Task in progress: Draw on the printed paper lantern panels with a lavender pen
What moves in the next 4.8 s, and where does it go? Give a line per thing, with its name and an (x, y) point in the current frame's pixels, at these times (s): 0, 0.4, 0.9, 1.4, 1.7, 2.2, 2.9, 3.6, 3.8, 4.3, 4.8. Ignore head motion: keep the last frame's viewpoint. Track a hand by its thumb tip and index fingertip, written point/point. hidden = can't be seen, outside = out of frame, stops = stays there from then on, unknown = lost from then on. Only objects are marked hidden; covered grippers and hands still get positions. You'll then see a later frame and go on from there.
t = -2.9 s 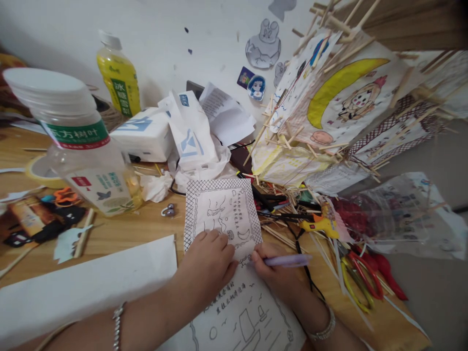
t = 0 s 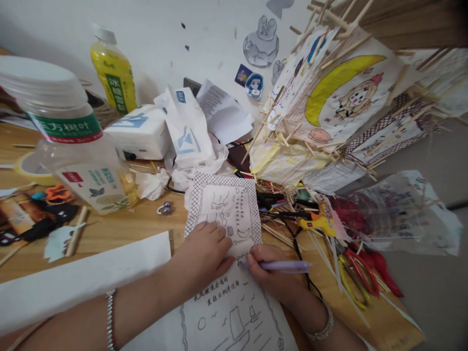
lavender pen: (278, 265) (279, 265) (278, 260) (276, 259) (281, 258) (280, 255) (279, 256) (280, 255) (280, 262) stops

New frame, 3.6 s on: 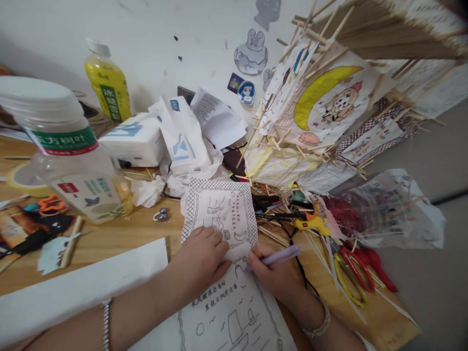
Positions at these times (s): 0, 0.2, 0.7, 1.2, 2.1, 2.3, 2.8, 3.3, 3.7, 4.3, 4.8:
right hand: (249, 255)/(259, 269) (247, 257)/(261, 274) (243, 262)/(260, 279) (244, 262)/(261, 278) (248, 255)/(259, 269) (249, 257)/(258, 270) (249, 260)/(260, 271) (248, 261)/(260, 273) (247, 258)/(259, 273) stops

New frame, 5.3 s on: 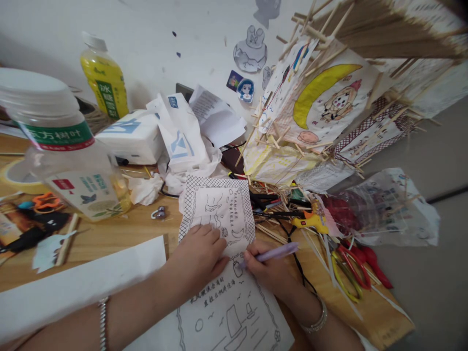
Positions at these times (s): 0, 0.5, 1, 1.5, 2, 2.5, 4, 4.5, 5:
left hand: (223, 254)/(217, 258) (223, 254)/(218, 258) (226, 265)/(226, 273) (226, 270)/(230, 276) (227, 269)/(226, 279) stops

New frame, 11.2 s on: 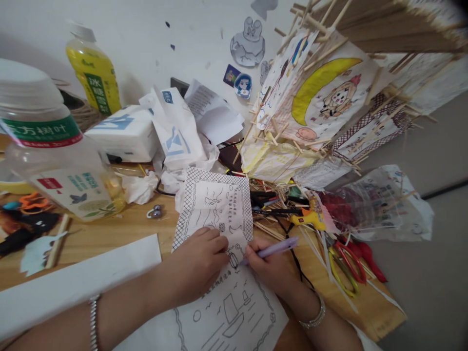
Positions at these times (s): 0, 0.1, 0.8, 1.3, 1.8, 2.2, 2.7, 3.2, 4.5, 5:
lavender pen: (271, 251) (270, 251) (274, 245) (269, 247) (272, 237) (280, 222) (274, 222) (277, 224) stops
paper panel with sailboat drawing: (223, 298) (223, 298) (223, 298) (227, 299) (238, 271) (245, 250) (233, 233) (237, 226) stops
left hand: (223, 261)/(222, 270) (223, 260)/(222, 270) (220, 261)/(225, 267) (217, 243)/(224, 235) (216, 231)/(217, 219) (219, 226)/(212, 204) (204, 206)/(202, 203) (205, 206)/(204, 207) (208, 210)/(206, 203) (208, 214)/(206, 208)
right hand: (245, 250)/(253, 263) (244, 250)/(253, 263) (250, 243)/(253, 257) (251, 231)/(244, 228) (261, 218)/(259, 215) (276, 209)/(278, 202) (270, 208)/(271, 201) (273, 208)/(274, 203) (280, 210)/(279, 205) (279, 210)/(277, 204)

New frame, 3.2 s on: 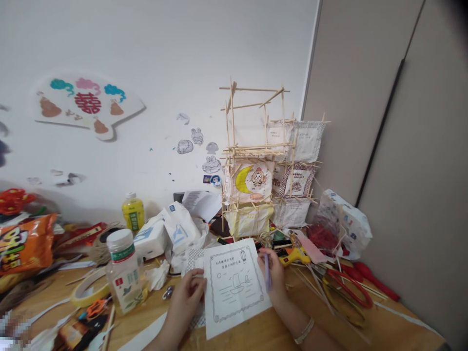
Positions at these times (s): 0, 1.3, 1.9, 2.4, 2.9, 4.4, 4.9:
paper panel with sailboat drawing: (235, 285) (236, 283) (235, 282) (236, 277) stops
left hand: (206, 274)/(206, 277) (207, 276)/(207, 272) (208, 279)/(208, 276) (209, 283)/(208, 276) (206, 278)/(205, 272) (230, 326)/(232, 319) (219, 325)/(234, 321)

